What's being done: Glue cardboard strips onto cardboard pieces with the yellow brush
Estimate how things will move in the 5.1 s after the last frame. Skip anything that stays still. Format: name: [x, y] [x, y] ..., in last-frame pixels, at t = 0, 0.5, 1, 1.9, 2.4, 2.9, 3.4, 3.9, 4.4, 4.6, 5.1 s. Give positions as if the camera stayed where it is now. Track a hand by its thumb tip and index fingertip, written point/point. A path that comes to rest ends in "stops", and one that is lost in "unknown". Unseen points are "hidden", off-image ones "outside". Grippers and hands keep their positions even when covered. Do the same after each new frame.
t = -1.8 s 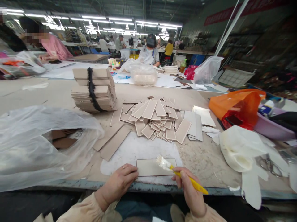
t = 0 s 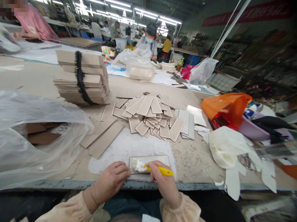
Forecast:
yellow glue brush: [154, 169] [177, 168] [175, 177] [175, 171] [171, 165] [159, 168] [190, 168] [160, 180] [179, 177] [182, 179] [179, 177]
left hand: [127, 174]/[132, 177] [127, 175]/[130, 177] [128, 175]/[131, 178] [128, 175]/[131, 177] [128, 174]/[132, 176] [128, 175]/[132, 177] [128, 174]/[132, 176] [127, 175]/[130, 179] [106, 153]/[104, 145] [100, 150]/[99, 146] [100, 150]/[96, 145]
right hand: [152, 163]/[147, 168] [172, 162]/[168, 167] [171, 173]/[167, 174] [168, 164]/[166, 168] [168, 160]/[164, 163] [157, 162]/[154, 168] [185, 161]/[183, 167] [155, 177]/[151, 174] [177, 176]/[172, 171] stops

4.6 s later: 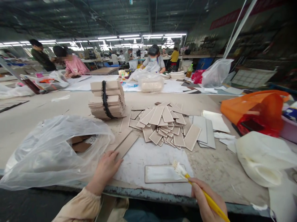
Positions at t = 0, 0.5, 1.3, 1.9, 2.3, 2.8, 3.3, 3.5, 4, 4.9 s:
yellow glue brush: [200, 191] [197, 189] [207, 184] [205, 180] [196, 175] [193, 173] [193, 173] [193, 173] [193, 173] [191, 173]
tan cardboard strip: [126, 145] [123, 146] [168, 177] [171, 173] [166, 171] stops
left hand: [119, 158]/[119, 153] [120, 157]/[117, 153] [147, 185]/[152, 179] [142, 186]/[149, 184] [143, 184]/[149, 184] [142, 184]/[148, 185] [143, 184]/[149, 184] [143, 185]/[148, 184] [142, 185]/[148, 185] [141, 183]/[147, 180]
right hand: [194, 186]/[190, 181] [193, 187]/[189, 181] [194, 182]/[202, 185] [194, 176]/[201, 179] [186, 173]/[192, 175] [184, 172]/[189, 174] [184, 172]/[190, 174] [184, 172]/[189, 174] stops

